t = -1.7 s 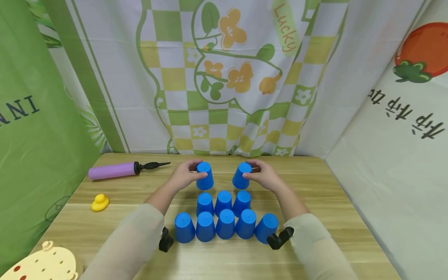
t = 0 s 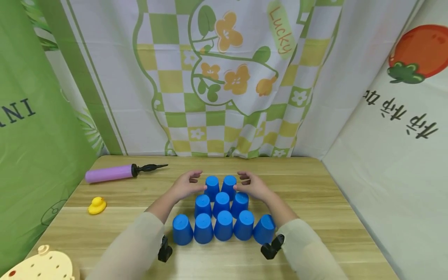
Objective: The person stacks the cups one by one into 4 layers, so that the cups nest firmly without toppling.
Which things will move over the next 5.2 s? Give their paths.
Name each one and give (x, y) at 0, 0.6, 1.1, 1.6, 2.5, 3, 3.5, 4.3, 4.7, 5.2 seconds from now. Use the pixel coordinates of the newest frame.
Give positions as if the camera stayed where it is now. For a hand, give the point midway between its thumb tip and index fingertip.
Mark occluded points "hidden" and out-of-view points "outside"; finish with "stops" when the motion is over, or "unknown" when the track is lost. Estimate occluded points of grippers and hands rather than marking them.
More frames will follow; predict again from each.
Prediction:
blue plastic cup: (203, 205) (203, 205) (203, 205) (200, 203) (194, 189) stops
blue plastic cup: (240, 203) (240, 203) (240, 203) (240, 203) (240, 203) (240, 203) (244, 197) (247, 189) stops
left hand: (208, 178) (203, 194) (205, 199) (203, 194) (196, 180) (196, 180) (187, 187) (185, 210) (185, 215) (186, 216)
right hand: (239, 179) (243, 193) (243, 196) (243, 196) (243, 196) (243, 196) (249, 188) (251, 180) (250, 179) (258, 185)

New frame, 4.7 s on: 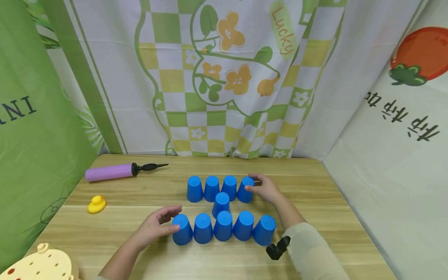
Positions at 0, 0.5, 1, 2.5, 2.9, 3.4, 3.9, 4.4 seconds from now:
blue plastic cup: (182, 229) (182, 230) (182, 229) (184, 194) (192, 177) (201, 173) (205, 171) (205, 171)
blue plastic cup: (265, 230) (265, 230) (264, 230) (264, 198) (254, 182) (243, 173) stops
left hand: (185, 214) (186, 216) (186, 217) (187, 184) (196, 168) (206, 163) (210, 161) (209, 161)
right hand: (250, 179) (258, 186) (268, 209) (269, 189) (258, 172) (247, 163) stops

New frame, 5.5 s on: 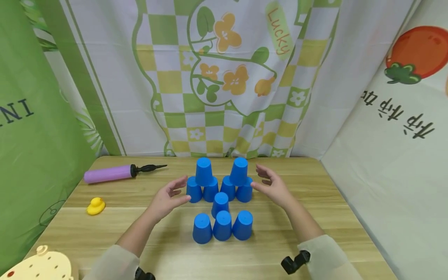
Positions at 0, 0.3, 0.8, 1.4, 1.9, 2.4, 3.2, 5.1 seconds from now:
blue plastic cup: (243, 226) (243, 226) (243, 226) (243, 225) (244, 223) (246, 204) (228, 176) (222, 170)
left hand: (193, 186) (197, 197) (205, 211) (208, 216) stops
right hand: (256, 174) (255, 185) (247, 208) (246, 214) (247, 212) (251, 195) (234, 166) (222, 160)

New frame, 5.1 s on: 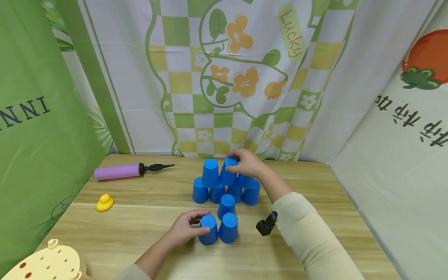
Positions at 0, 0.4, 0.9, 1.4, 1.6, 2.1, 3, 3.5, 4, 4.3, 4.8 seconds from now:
blue plastic cup: (208, 229) (208, 230) (208, 230) (208, 230) (208, 230) (208, 230) (208, 229) (208, 230) (210, 206) (215, 181) (215, 154)
blue plastic cup: (228, 228) (228, 228) (228, 228) (228, 228) (228, 228) (228, 228) (229, 228) (229, 228) (238, 209) (242, 185) (244, 156)
right hand: (230, 162) (229, 163) (228, 163) (229, 160) (232, 161) (243, 183) (231, 217) (232, 217) (242, 199) (247, 175) (248, 147)

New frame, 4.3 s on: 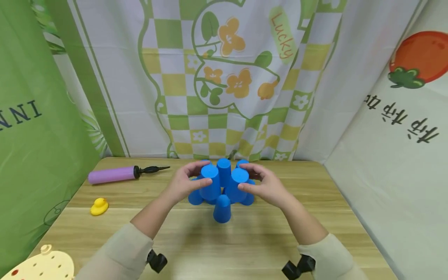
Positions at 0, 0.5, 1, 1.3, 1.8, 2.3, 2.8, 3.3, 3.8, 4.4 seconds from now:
blue plastic cup: (210, 182) (210, 155) (213, 152) stops
blue plastic cup: (237, 185) (238, 156) (238, 153) stops
left hand: (214, 171) (214, 144) (216, 141) (217, 140) (219, 140) (216, 141) (198, 156) (195, 174) (198, 181) (199, 181)
right hand: (242, 175) (242, 147) (241, 142) (240, 142) (240, 142) (241, 141) (247, 150) (244, 169) (235, 189) (227, 198)

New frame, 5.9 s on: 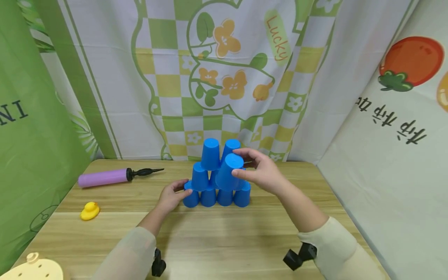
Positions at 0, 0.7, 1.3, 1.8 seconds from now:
blue plastic cup: (229, 172) (227, 130) (223, 129) (222, 130)
right hand: (236, 162) (231, 117) (227, 116) (225, 116)

